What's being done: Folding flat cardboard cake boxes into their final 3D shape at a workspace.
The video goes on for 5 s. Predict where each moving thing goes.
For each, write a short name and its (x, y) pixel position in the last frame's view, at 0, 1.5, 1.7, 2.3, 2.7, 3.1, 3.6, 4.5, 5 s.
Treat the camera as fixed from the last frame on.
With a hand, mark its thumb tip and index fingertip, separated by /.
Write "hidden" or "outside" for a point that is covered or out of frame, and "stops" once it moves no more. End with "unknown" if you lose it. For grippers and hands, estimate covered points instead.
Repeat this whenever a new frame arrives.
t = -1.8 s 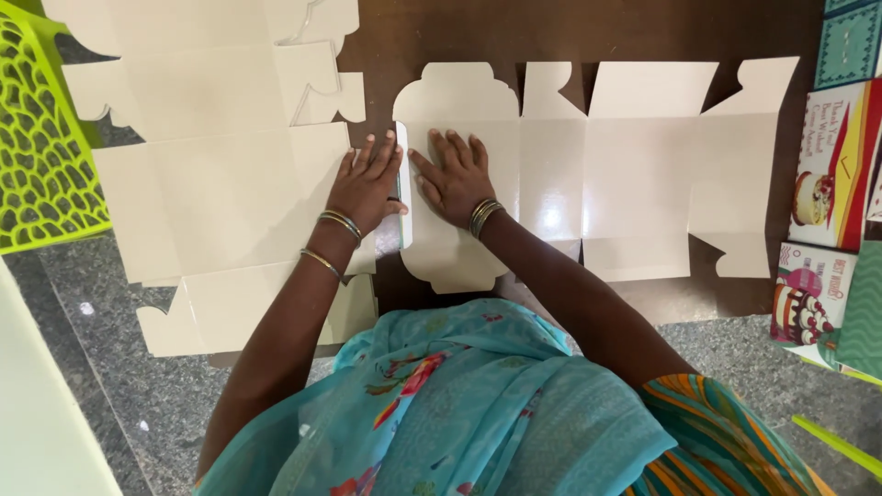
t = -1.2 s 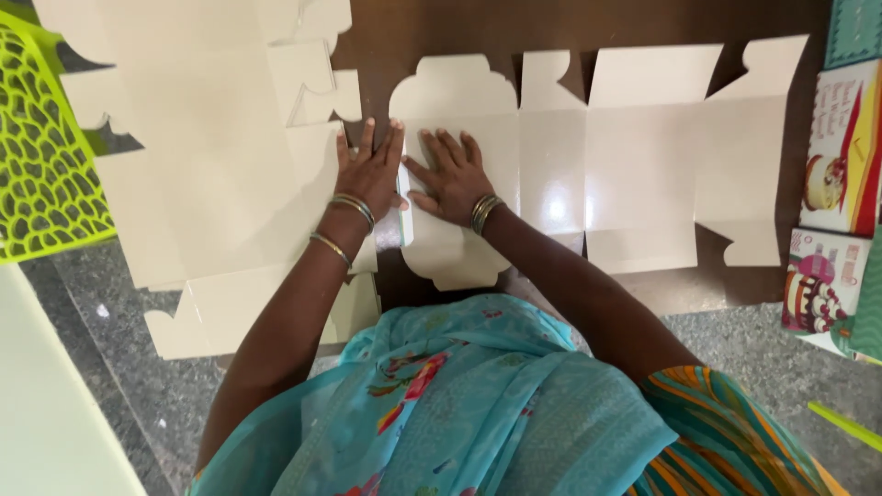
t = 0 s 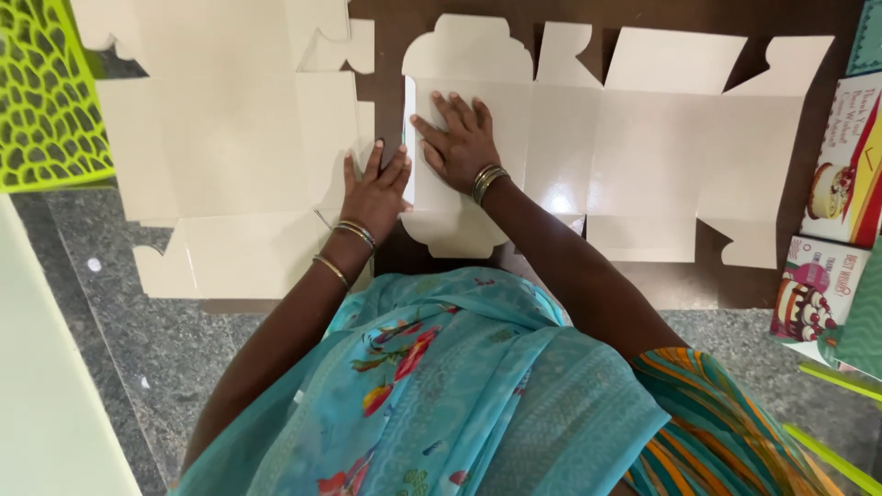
left hand: (407, 206)/(405, 159) (410, 138)/(402, 75) (410, 139)/(395, 44) (410, 118)/(382, 36) (411, 106)/(382, 30) (399, 88)/(387, 39) (389, 99)/(389, 60) (406, 175)/(413, 115) (408, 187)/(406, 98)
right hand: (427, 146)/(416, 118) (427, 158)/(415, 133) (426, 156)/(415, 130) (425, 159)/(413, 132) (427, 160)/(415, 133) (426, 160)/(415, 130) (452, 146)/(448, 116) (459, 86)/(474, 31) (463, 117)/(473, 91)

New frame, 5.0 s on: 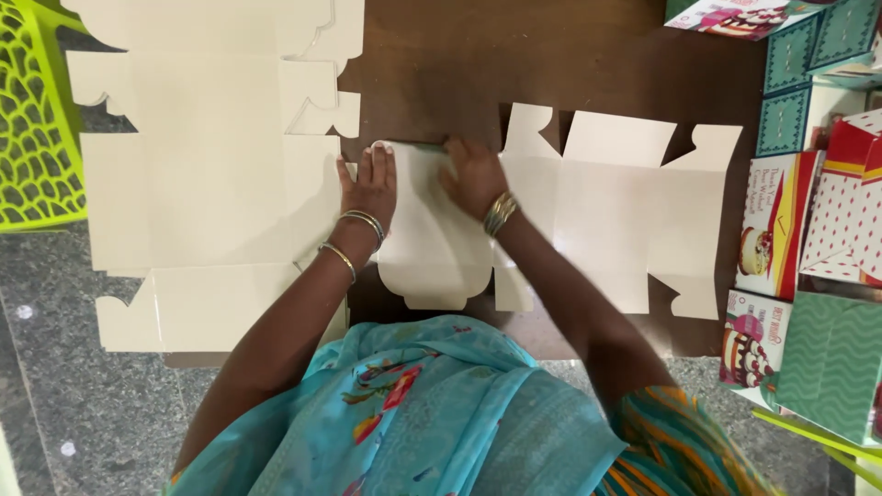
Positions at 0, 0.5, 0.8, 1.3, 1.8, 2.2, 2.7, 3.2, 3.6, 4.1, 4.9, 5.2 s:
flat cardboard cake box blank with green zigzag outside: (553, 214) (555, 215) (549, 213) (548, 213) (544, 215) (540, 221) (554, 215) (552, 188) stops
left hand: (385, 233)/(388, 150) (393, 207)/(412, 147) (397, 205)/(419, 153) (392, 204)/(421, 152) (383, 214)/(417, 152) (384, 206)/(417, 155) (402, 214)/(411, 174) (420, 264)/(420, 204) (429, 206)/(403, 177) (432, 235)/(436, 213) (439, 252)/(441, 219) (433, 252)/(437, 221)
right hand: (442, 170)/(450, 148) (424, 218)/(439, 175) (429, 206)/(442, 166) (433, 183)/(451, 148) (451, 181)/(473, 146) (473, 177)/(473, 150) (503, 245)/(512, 211) (476, 256)/(487, 204) (469, 226)/(486, 208) (465, 221)/(478, 196) (451, 250)/(449, 220) (456, 252)/(448, 220)

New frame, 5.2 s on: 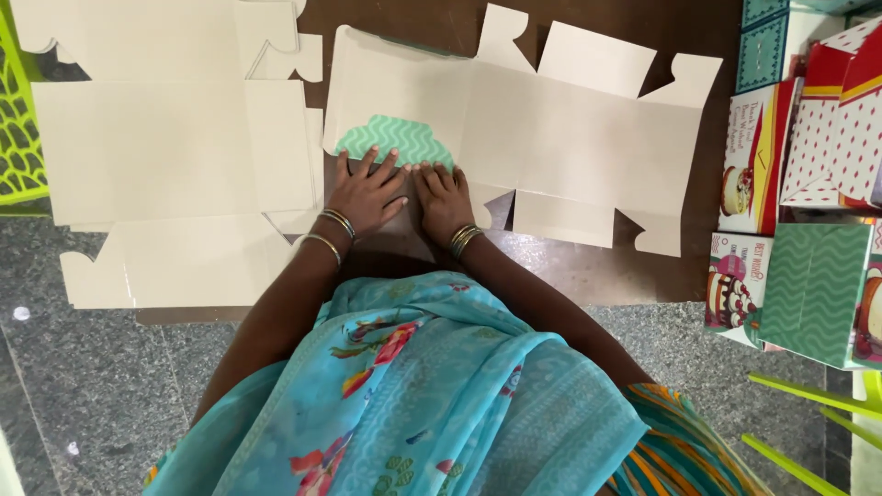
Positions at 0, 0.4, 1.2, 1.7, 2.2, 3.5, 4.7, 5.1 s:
flat cardboard cake box blank with green zigzag outside: (518, 130) (513, 131) (511, 128) (504, 131) (500, 129) (480, 128) (363, 128) (363, 132)
left hand: (402, 201)/(405, 169) (399, 203)/(401, 167) (419, 206)/(424, 175) (440, 215)/(443, 171) (433, 215)/(440, 170) (286, 132)/(272, 139) (395, 198)/(375, 167) (394, 193)/(406, 170)
right hand: (427, 200)/(416, 167) (463, 187)/(462, 154) (483, 169)/(498, 146) (453, 190)/(460, 162) (436, 205)/(450, 170) (474, 212)/(458, 181) (487, 220)/(487, 190) (482, 197)/(503, 170)

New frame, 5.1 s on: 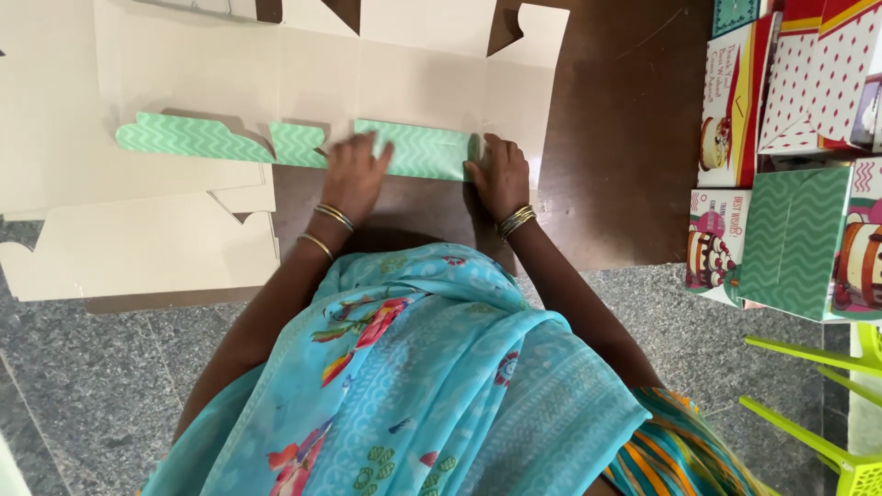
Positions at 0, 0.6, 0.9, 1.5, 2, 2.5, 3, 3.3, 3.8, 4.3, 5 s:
flat cardboard cake box blank with green zigzag outside: (335, 101) (334, 100) (331, 96) (322, 91) (318, 96) (314, 94) (313, 93) (312, 94) (313, 88) (309, 104) (305, 92)
left hand: (375, 165)/(386, 139) (412, 208)/(411, 167) (411, 206)/(408, 165) (412, 195)/(403, 162) (434, 207)/(445, 166) (432, 209)/(441, 166) (448, 220)/(464, 176) (449, 217)/(464, 175) (452, 112)/(440, 84) (473, 148)/(471, 107) (479, 134)/(468, 93)
right hand: (468, 164)/(488, 134) (412, 217)/(423, 170) (411, 216)/(420, 167) (506, 170)/(497, 156) (496, 241)/(486, 215) (479, 201)/(488, 166) (464, 212)/(484, 168) (465, 210)/(484, 166) (612, 81)/(608, 67) (516, 39)/outside (484, 108)/(506, 54)

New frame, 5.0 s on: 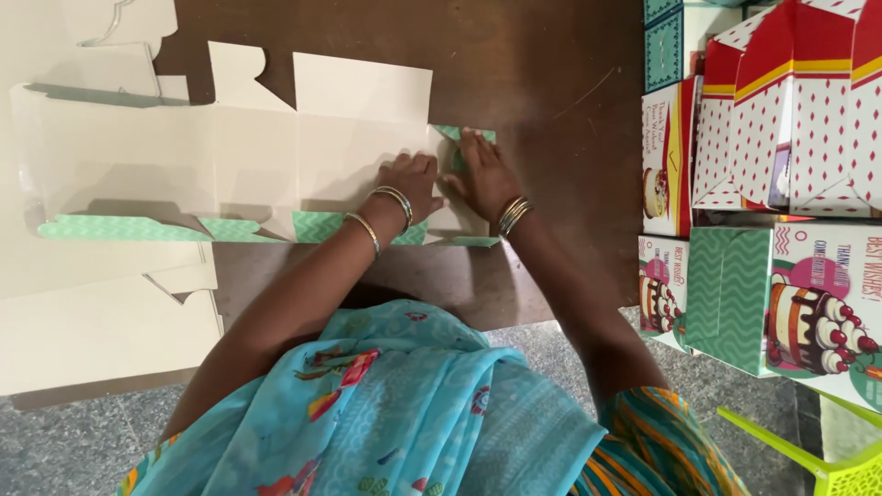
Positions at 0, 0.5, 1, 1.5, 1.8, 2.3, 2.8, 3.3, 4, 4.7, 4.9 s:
flat cardboard cake box blank with green zigzag outside: (270, 172) (266, 180) (260, 182) (266, 186) (276, 182) (289, 167) (291, 171) (292, 172) (298, 170) (299, 166) (305, 165)
left hand: (444, 203)/(432, 163) (449, 184)/(436, 131) (446, 185)/(433, 131) (442, 191)/(426, 131) (419, 188)/(415, 135) (383, 246)/(353, 155) (388, 242)/(354, 167) (386, 246)/(356, 156) (392, 246)/(358, 158) (392, 243)/(360, 158) (392, 243)/(365, 162)
right hand: (448, 178)/(466, 129) (448, 189)/(460, 141) (449, 185)/(457, 140) (460, 180)/(468, 139) (478, 140)/(465, 126) (411, 68)/(408, 42) (386, 192)/(391, 141) (370, 163)/(372, 118) (366, 155)/(373, 109) (365, 145)/(368, 104) (347, 145)/(350, 104)

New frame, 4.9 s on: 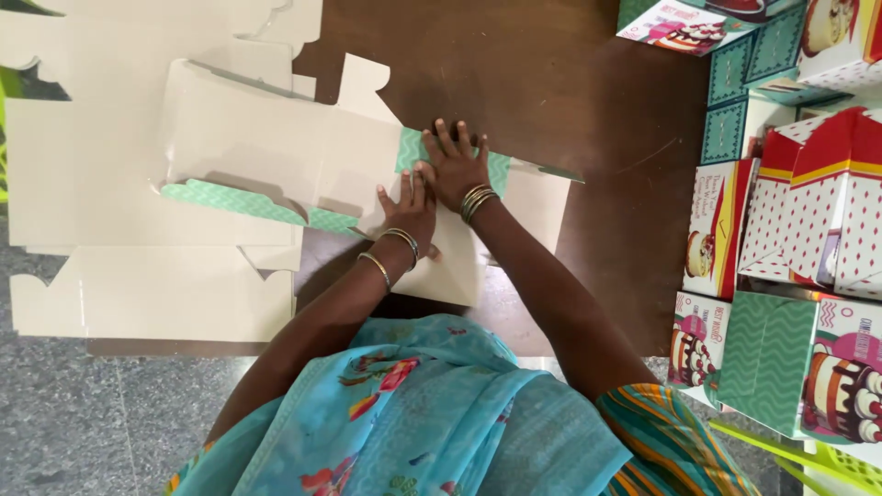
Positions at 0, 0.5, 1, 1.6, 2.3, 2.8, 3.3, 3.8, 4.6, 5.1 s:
flat cardboard cake box blank with green zigzag outside: (375, 172) (396, 170) (417, 177) (407, 170) (414, 173) (423, 174) (408, 185) stops
left hand: (436, 260)/(428, 181) (432, 207)/(422, 189) (399, 213)/(385, 156) (375, 242)/(378, 154) (380, 245)/(377, 155) (373, 210)/(368, 174) (370, 243)/(345, 201) (375, 249)/(349, 207) stops
right hand: (419, 162)/(428, 128) (428, 147)/(433, 129) (411, 96)/(418, 55) (376, 165)/(394, 123) (373, 150)/(390, 118) (411, 183)/(399, 169) (392, 149)/(392, 114) (401, 136)/(380, 97) (408, 137)/(374, 111) (408, 134)/(386, 87)

